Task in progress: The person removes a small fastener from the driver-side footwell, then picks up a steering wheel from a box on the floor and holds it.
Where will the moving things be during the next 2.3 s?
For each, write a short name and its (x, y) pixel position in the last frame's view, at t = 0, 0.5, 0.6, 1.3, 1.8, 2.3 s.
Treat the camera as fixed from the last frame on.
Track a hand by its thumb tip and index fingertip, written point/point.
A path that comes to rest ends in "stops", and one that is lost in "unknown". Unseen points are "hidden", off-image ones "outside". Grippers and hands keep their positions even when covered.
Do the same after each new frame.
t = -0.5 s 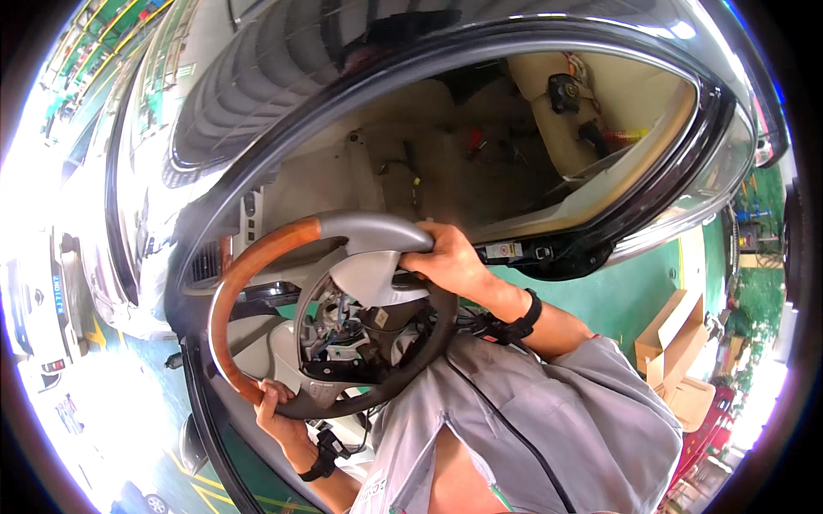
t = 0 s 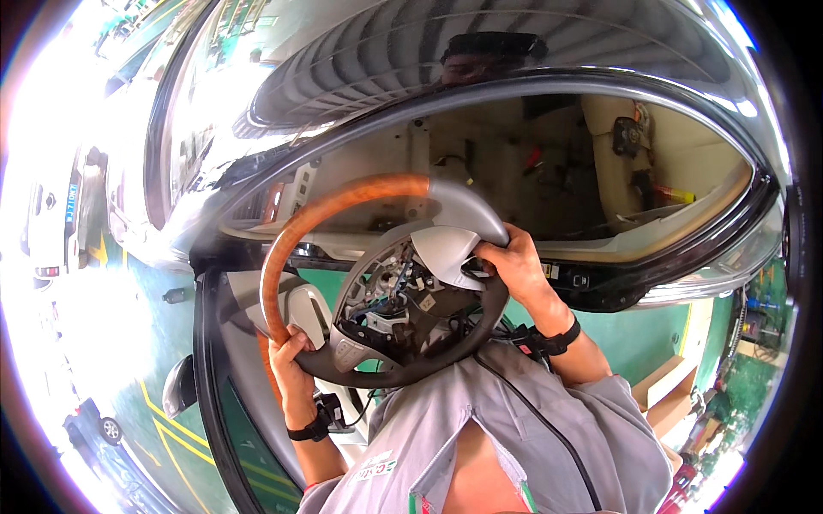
left hand: (299, 336)/(299, 337) (298, 328)/(299, 327) (298, 326)/(300, 326) (299, 332)/(302, 328) (300, 331)/(303, 327) (298, 296)/(305, 300)
right hand: (477, 246)/(475, 239) (479, 250)/(480, 244) (481, 250)/(482, 244) (497, 251)/(497, 249) (502, 253)/(502, 251) (499, 242)/(500, 240)

